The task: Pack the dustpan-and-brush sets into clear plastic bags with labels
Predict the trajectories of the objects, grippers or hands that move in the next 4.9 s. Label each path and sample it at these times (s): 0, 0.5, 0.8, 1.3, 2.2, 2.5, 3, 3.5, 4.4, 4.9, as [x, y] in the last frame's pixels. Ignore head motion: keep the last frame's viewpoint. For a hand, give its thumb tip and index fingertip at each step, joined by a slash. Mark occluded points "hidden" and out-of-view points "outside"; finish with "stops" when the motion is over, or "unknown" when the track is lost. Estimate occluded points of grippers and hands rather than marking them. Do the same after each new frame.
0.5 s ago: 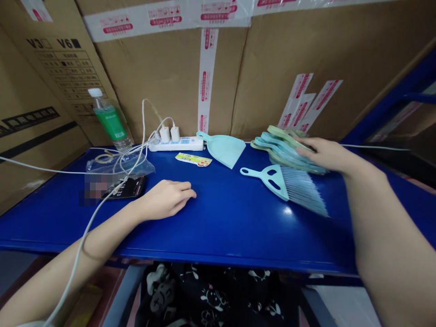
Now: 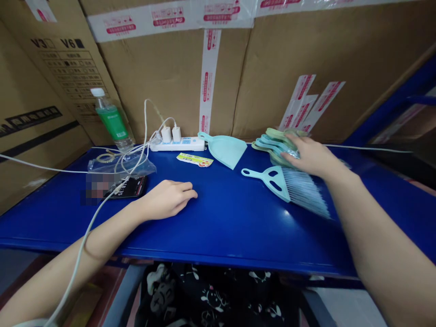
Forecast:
light blue dustpan: [226, 150] [226, 150] [226, 150] [226, 148] [232, 153] [229, 154] [216, 167] [213, 180] [215, 189] [219, 196]
light blue hand brush: [285, 184] [285, 184] [285, 184] [285, 184] [285, 184] [285, 184] [285, 184] [285, 184] [283, 187] [248, 189]
left hand: [188, 198]/[193, 200] [188, 198]/[193, 199] [188, 199]/[193, 199] [189, 198]/[193, 199] [189, 197]/[194, 198] [189, 198]/[194, 199] [189, 193]/[199, 190] [190, 194]/[196, 194] [190, 199]/[203, 196] [185, 188]/[194, 182]
right hand: [280, 152]/[285, 137] [278, 148]/[284, 133] [249, 161]/[242, 149] [227, 180]/[219, 172] [234, 176]/[227, 175] [233, 173]/[233, 178] [228, 184]/[233, 192] [223, 206]/[238, 209] [253, 175]/[246, 175] [222, 189]/[209, 184]

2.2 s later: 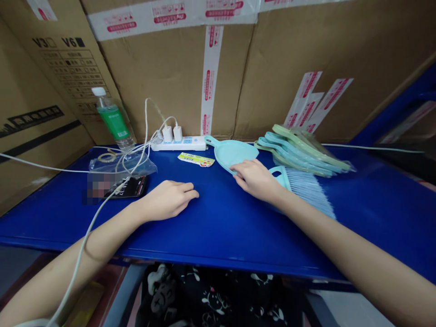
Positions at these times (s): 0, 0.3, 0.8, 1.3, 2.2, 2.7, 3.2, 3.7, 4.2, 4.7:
light blue dustpan: [234, 153] [230, 155] [218, 168] [214, 182] [216, 191] [220, 198] [229, 204] [229, 204] [233, 210] [233, 210]
light blue hand brush: [288, 183] [288, 183] [288, 183] [288, 183] [286, 188] [251, 190] [240, 197] [247, 200] [240, 215] [238, 214]
left hand: [189, 198]/[195, 199] [189, 198]/[195, 199] [190, 194]/[200, 191] [191, 195]/[197, 195] [190, 199]/[204, 197] [186, 189]/[195, 182] [196, 197]/[201, 187] [197, 199]/[192, 188] [202, 206]/[205, 185] [200, 197]/[206, 197]
right hand: [235, 176]/[229, 175] [235, 173]/[235, 178] [229, 185]/[235, 194] [224, 208]/[240, 211] [255, 175]/[248, 175] [223, 190]/[210, 185] [216, 200]/[203, 191] [222, 193]/[220, 199] [213, 194]/[216, 201] [215, 188]/[210, 196]

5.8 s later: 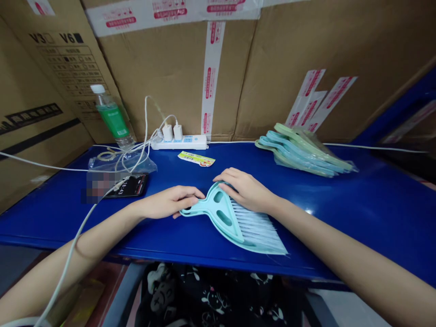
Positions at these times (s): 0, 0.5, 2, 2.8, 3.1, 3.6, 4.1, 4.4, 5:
light blue dustpan: [235, 217] [237, 218] [236, 219] [236, 222] [237, 222] [237, 222] [228, 213] stops
light blue hand brush: [233, 215] [236, 217] [234, 217] [235, 219] [234, 220] [235, 220] [226, 211] stops
left hand: [202, 201]/[206, 205] [201, 201]/[206, 204] [203, 205]/[206, 203] [205, 210]/[204, 204] [205, 209]/[204, 205] [203, 208]/[203, 207] [193, 194]/[197, 201] stops
right hand: [218, 184]/[211, 186] [217, 188]/[210, 186] [216, 226]/[202, 186] [214, 227]/[199, 190] [212, 218]/[199, 188] [216, 193]/[206, 183] [241, 179]/[228, 177] [249, 180]/[234, 179] [250, 187]/[231, 183]

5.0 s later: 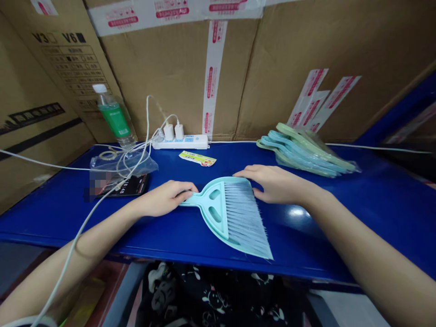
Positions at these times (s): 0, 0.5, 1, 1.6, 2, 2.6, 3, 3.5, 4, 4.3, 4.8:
right hand: [251, 186]/[232, 183] [250, 182]/[234, 183] [249, 183]/[233, 183] [246, 181]/[231, 182] [244, 180]/[230, 181] [249, 176]/[231, 176] [245, 175]/[230, 177] [250, 174]/[236, 180] [253, 176]/[250, 186] [255, 176]/[252, 185] [257, 178]/[253, 187]

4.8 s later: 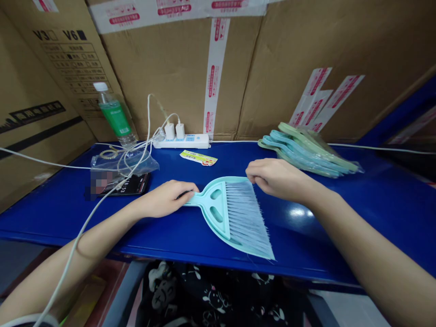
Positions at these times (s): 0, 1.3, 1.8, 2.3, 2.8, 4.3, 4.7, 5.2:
right hand: [259, 178]/[255, 187] [253, 182]/[246, 189] [257, 182]/[251, 192] [258, 181]/[253, 191] [257, 180]/[253, 191] [244, 187]/[252, 190] [244, 183]/[247, 189] [244, 182]/[242, 190]

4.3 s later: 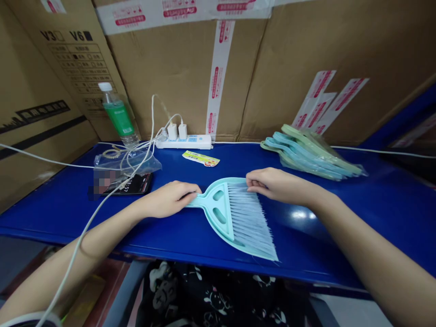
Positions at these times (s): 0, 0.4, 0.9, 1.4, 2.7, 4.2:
right hand: [247, 188]/[256, 191] [247, 184]/[250, 190] [247, 183]/[245, 191] [246, 183]/[242, 190] [248, 185]/[239, 190] [249, 184]/[239, 187]

